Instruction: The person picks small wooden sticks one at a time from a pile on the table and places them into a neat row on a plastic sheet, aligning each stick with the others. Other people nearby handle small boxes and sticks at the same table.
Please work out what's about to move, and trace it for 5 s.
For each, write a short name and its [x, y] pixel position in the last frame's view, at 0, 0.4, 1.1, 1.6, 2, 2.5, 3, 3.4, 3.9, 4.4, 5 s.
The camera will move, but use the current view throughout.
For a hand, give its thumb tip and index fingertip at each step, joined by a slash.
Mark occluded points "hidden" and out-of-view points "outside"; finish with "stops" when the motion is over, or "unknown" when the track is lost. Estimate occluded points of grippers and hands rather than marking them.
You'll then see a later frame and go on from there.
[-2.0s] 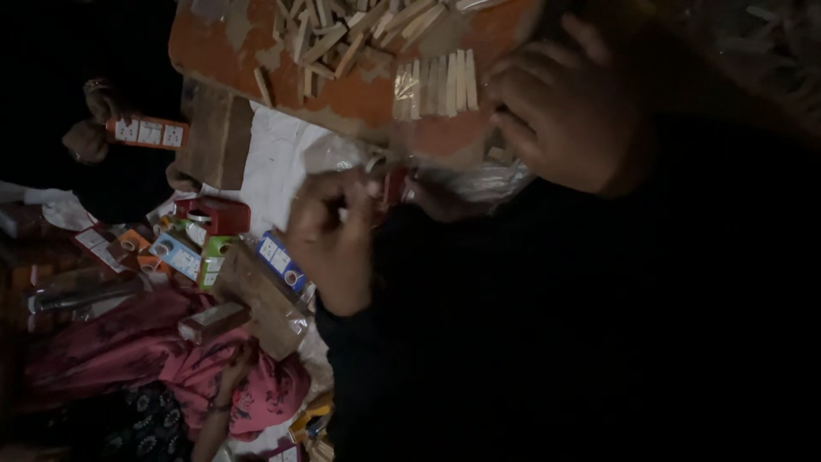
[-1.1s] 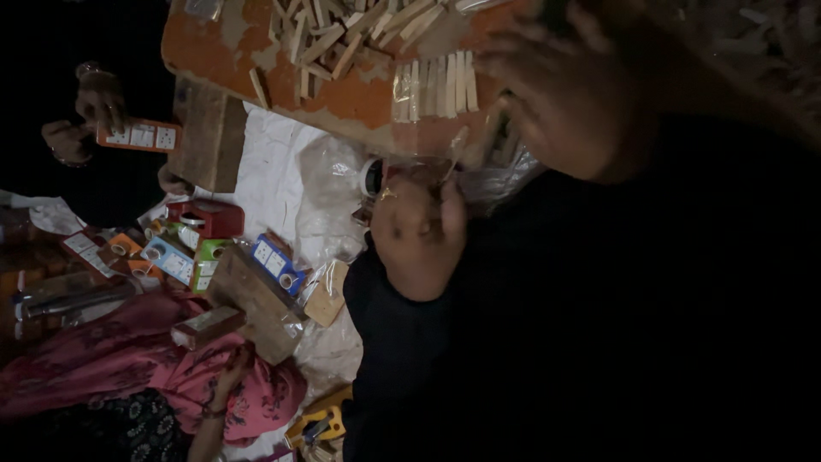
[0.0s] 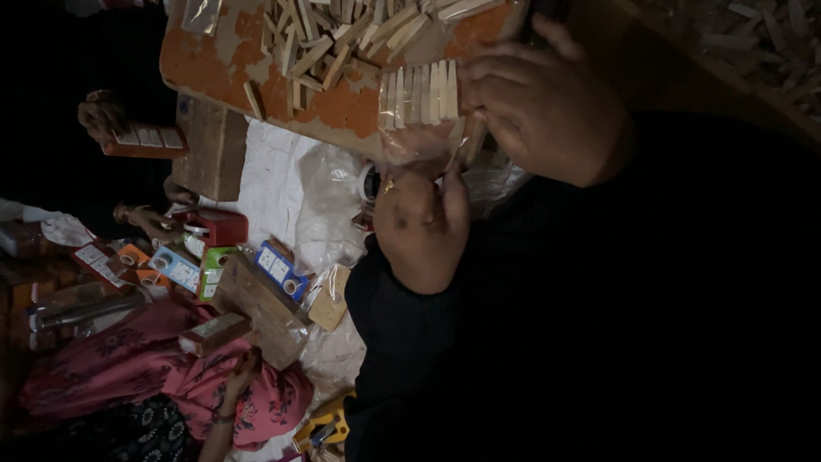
clear plastic pouch with a row of sticks: [422, 110] [423, 111] [429, 111] [428, 96] [429, 88] [428, 87] [425, 86] [425, 104] [408, 92] [412, 91] [419, 90]
small wooden stick: [457, 149] [463, 136] [471, 121] [473, 109] [470, 94] [471, 84] hidden hidden hidden hidden hidden
left hand: [455, 168]/[433, 173] [461, 168]/[435, 166] [469, 172]/[465, 160] [472, 148]/[458, 104] [472, 127]/[458, 106] [471, 123]/[460, 104] [470, 110]/[452, 102] [421, 154]/[396, 117] [410, 146]/[400, 140] [412, 142]/[404, 135] [432, 145]/[425, 127]
right hand: [482, 116]/[474, 107] [481, 120]/[473, 106] [488, 117]/[480, 107] [490, 121]/[478, 104] [482, 123]/[487, 83] [481, 121]/[494, 90] [478, 120]/[489, 97] [461, 176]/[466, 96] [475, 116]/[470, 101] [474, 105]/[458, 98] [464, 108]/[460, 102]

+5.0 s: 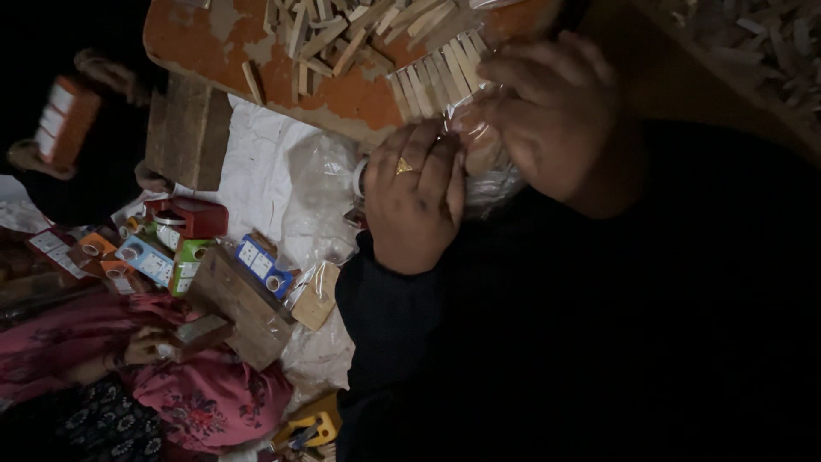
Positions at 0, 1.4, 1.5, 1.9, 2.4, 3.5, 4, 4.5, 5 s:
clear plastic pouch with a row of sticks: [448, 94] [455, 100] [455, 99] [458, 97] [460, 94] [471, 85] [478, 81] [482, 77] [460, 105]
left hand: [460, 154]/[454, 135] [405, 172]/[401, 142] [410, 172]/[409, 136] [417, 160]/[428, 120] [426, 154]/[438, 112] [466, 134]/[472, 97] [475, 130]/[481, 91] [489, 132]/[499, 84] [341, 104]/[332, 87]
right hand: [494, 116]/[490, 109] [504, 136]/[489, 119] [498, 138]/[487, 121] [498, 140]/[487, 123] [503, 134]/[493, 127] [511, 142]/[498, 136] [518, 154]/[502, 145] [521, 154]/[504, 144] [512, 158]/[499, 139]

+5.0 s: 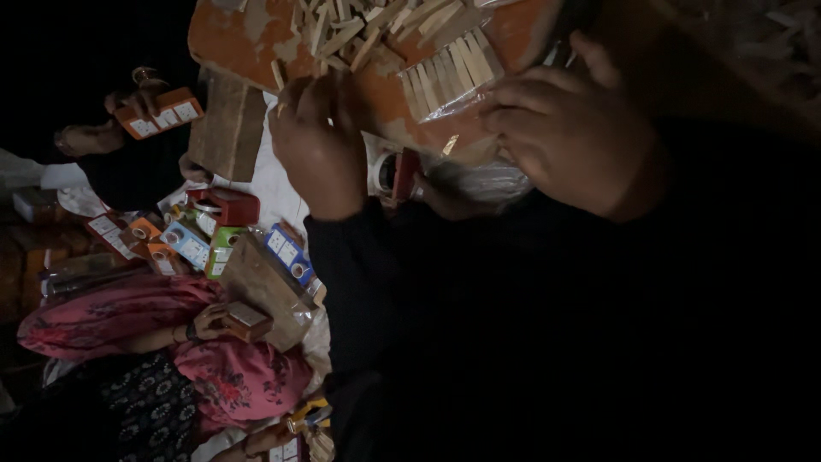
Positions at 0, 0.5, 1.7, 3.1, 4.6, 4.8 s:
clear plastic pouch with a row of sticks: [455, 94] [448, 86] [459, 85] [472, 75] [493, 37] [486, 32]
small wooden stick: hidden [344, 29] [450, 119] [464, 84] hidden hidden
left hand: [336, 92]/[326, 75] [343, 46]/[332, 43] [458, 139]/[439, 146] [461, 120]/[454, 90] outside outside
right hand: [508, 149]/[495, 129] [491, 123]/[496, 104] [472, 142]/[492, 123] [489, 142]/[495, 126] [505, 117]/[513, 104] [504, 117]/[515, 105]

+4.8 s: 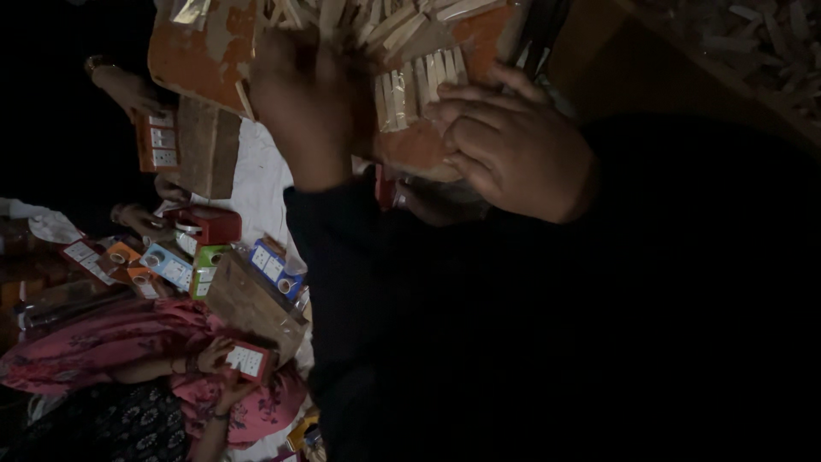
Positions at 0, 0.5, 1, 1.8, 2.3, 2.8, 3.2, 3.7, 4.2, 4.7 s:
clear plastic pouch with a row of sticks: [421, 100] [412, 129] [411, 129] [411, 129] [413, 130] [412, 130] [411, 127] [413, 123] [412, 116] [415, 116]
small wooden stick: [328, 23] [379, 189] [411, 220] [384, 226] [412, 206] [414, 161] [411, 143] [412, 131] [411, 110] hidden
left hand: [327, 31]/[313, 30] [374, 212]/[367, 192] [402, 237]/[399, 220] [392, 232]/[369, 212] [411, 220]/[389, 222] [428, 182]/[410, 195] [428, 175]/[413, 179] [415, 161]/[395, 141] [417, 150]/[405, 131] [429, 169]/[406, 143]
right hand: [449, 159]/[458, 148] [440, 178]/[448, 164] [454, 224]/[442, 193] [448, 203]/[445, 169] [438, 177]/[457, 155] [436, 171]/[448, 163] stops

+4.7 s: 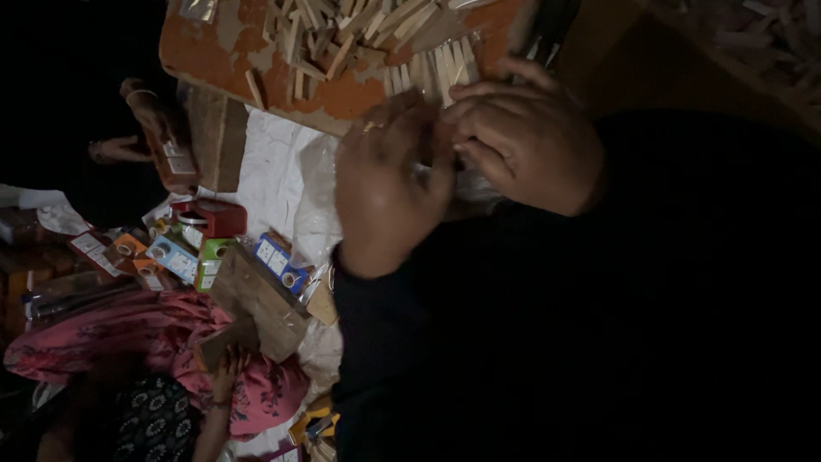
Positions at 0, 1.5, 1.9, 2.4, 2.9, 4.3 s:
small wooden stick: hidden [437, 157] [441, 115] [441, 108] [437, 94] hidden
left hand: [445, 140]/[422, 111] [437, 182]/[421, 191] [447, 142]/[431, 148] [447, 148]/[438, 144] [436, 120]/[416, 91] outside

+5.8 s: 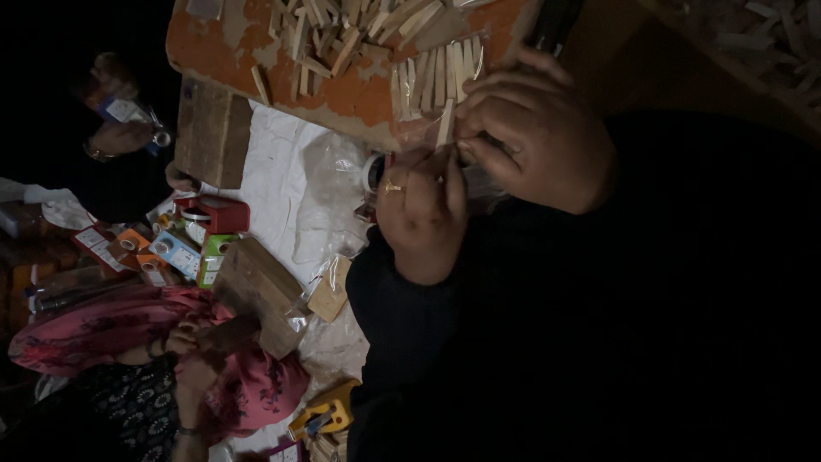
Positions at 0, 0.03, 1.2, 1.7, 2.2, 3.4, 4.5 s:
small wooden stick: [445, 124] [445, 123] [442, 82] [441, 73] [441, 73] hidden hidden
left hand: [452, 152]/[442, 154] [453, 150]/[442, 153] [440, 113]/[424, 83] [441, 136]/[425, 95] outside [434, 195]/[423, 195] [440, 183]/[422, 185]
right hand: [461, 144]/[474, 138] [462, 144]/[474, 137] [465, 145]/[471, 136] [466, 144]/[472, 137] [468, 144]/[481, 137] [472, 139]/[484, 126] [479, 128]/[494, 118]

